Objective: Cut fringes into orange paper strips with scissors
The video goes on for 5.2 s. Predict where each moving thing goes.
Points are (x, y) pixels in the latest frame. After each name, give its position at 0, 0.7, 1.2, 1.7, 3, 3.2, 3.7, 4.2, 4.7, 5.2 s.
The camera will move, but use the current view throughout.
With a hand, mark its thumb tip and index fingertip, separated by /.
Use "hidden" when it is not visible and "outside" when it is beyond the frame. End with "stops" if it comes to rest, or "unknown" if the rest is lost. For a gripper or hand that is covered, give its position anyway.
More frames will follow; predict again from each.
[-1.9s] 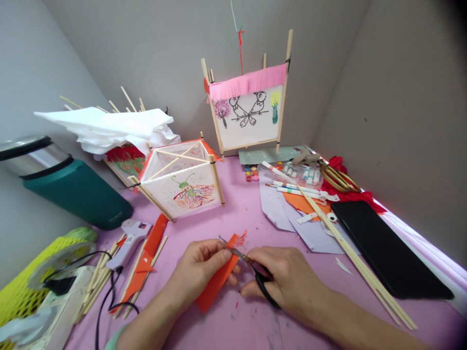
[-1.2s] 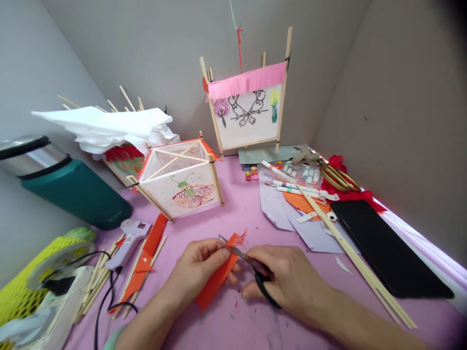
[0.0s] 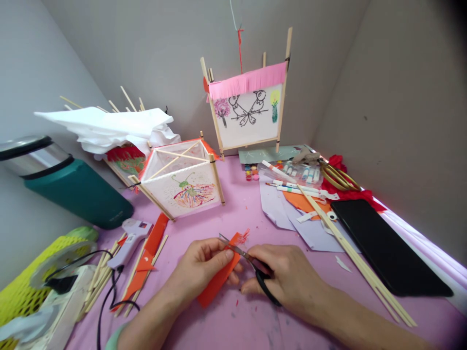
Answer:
left hand: (240, 252)/(239, 262) (232, 242)/(232, 248) (232, 242)/(232, 249) (232, 243)/(231, 252) (238, 251)/(239, 259) (239, 253)/(242, 260) (240, 254)/(241, 263) (241, 254)/(241, 263) (233, 243)/(231, 249) (232, 243)/(232, 250)
right hand: (240, 290)/(248, 271) (242, 290)/(251, 266) (243, 287)/(249, 267) (244, 283)/(258, 271) (242, 295)/(249, 272) (243, 298)/(249, 272) (240, 294)/(250, 275) (242, 291)/(248, 273) (243, 295)/(253, 268) (244, 289)/(249, 265)

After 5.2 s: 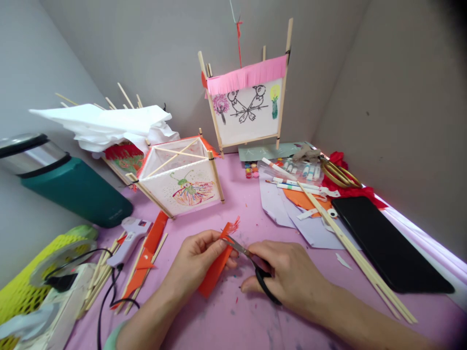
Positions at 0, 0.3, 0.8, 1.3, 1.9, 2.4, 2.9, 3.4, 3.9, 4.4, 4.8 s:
orange paper strip: (217, 263) (217, 264) (216, 264) (221, 269) (220, 270) (219, 270) (209, 257) (198, 258) (193, 264) (208, 255) (210, 266)
black-handled scissors: (252, 259) (253, 258) (253, 258) (251, 261) (251, 259) (251, 260) (258, 252) (267, 236) (268, 231) stops
left hand: (231, 241)/(231, 248) (232, 240)/(232, 248) (230, 242)/(230, 250) (238, 248)/(238, 255) (236, 249)/(235, 259) (237, 248)/(235, 259) (223, 232)/(222, 241) (210, 230)/(225, 241) (200, 223)/(229, 253) (221, 236)/(217, 244) (230, 252)/(222, 246)
right hand: (243, 287)/(248, 263) (242, 283)/(251, 265) (244, 280)/(257, 268) (241, 290)/(251, 268) (241, 286)/(249, 269) (242, 285)/(251, 270) (251, 271)/(265, 261) (254, 250)/(260, 234) (259, 241)/(263, 228) (259, 238)/(262, 227) (260, 237)/(263, 226)

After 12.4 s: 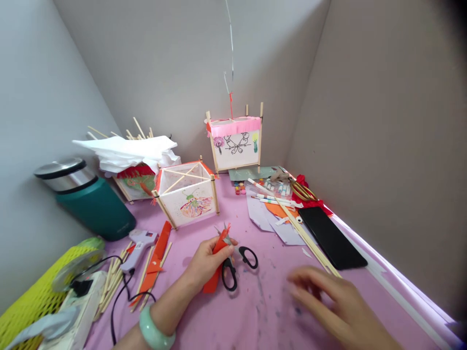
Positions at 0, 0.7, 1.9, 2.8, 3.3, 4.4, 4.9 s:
orange paper strip: (217, 261) (218, 252) (222, 249) (223, 248) (223, 247) (226, 250) (225, 253)
black-handled scissors: (233, 257) (255, 223) (247, 245) stops
left hand: (236, 245)/(236, 245) (230, 234)/(226, 234) (235, 233)/(233, 239) (235, 233)/(234, 239) (235, 233)/(233, 239) (238, 239)/(238, 244) (237, 241)/(237, 247)

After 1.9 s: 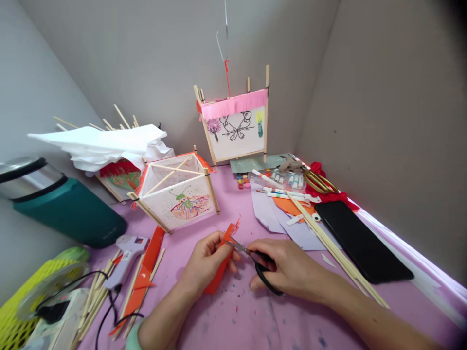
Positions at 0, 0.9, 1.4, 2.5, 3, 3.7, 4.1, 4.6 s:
left hand: (237, 241)/(234, 248) (237, 242)/(236, 248) (237, 243)/(235, 250) (241, 250)/(241, 257) (239, 253)/(240, 259) (239, 252)/(241, 260) (235, 242)/(236, 247) (236, 241)/(237, 247)

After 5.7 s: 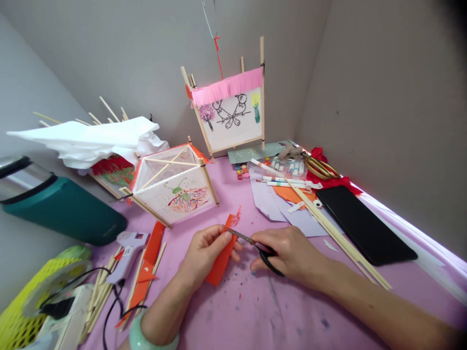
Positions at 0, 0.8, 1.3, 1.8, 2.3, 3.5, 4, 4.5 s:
black-handled scissors: (257, 247) (253, 247) (253, 247) (262, 244) (276, 243) (269, 235) stops
round steel and black bottle lid: (12, 164) (12, 164) (12, 164) (12, 164) (12, 164) outside (79, 241) (170, 319)
left hand: (235, 234)/(236, 241) (239, 240)/(243, 246) (238, 242)/(240, 250) (235, 236)/(237, 247) (229, 239)/(225, 241) outside unknown
right hand: (249, 265)/(257, 252) (249, 275)/(255, 252) (247, 277)/(256, 255) (262, 272)/(266, 250) (294, 253)/(268, 228) (284, 246)/(266, 228) stops

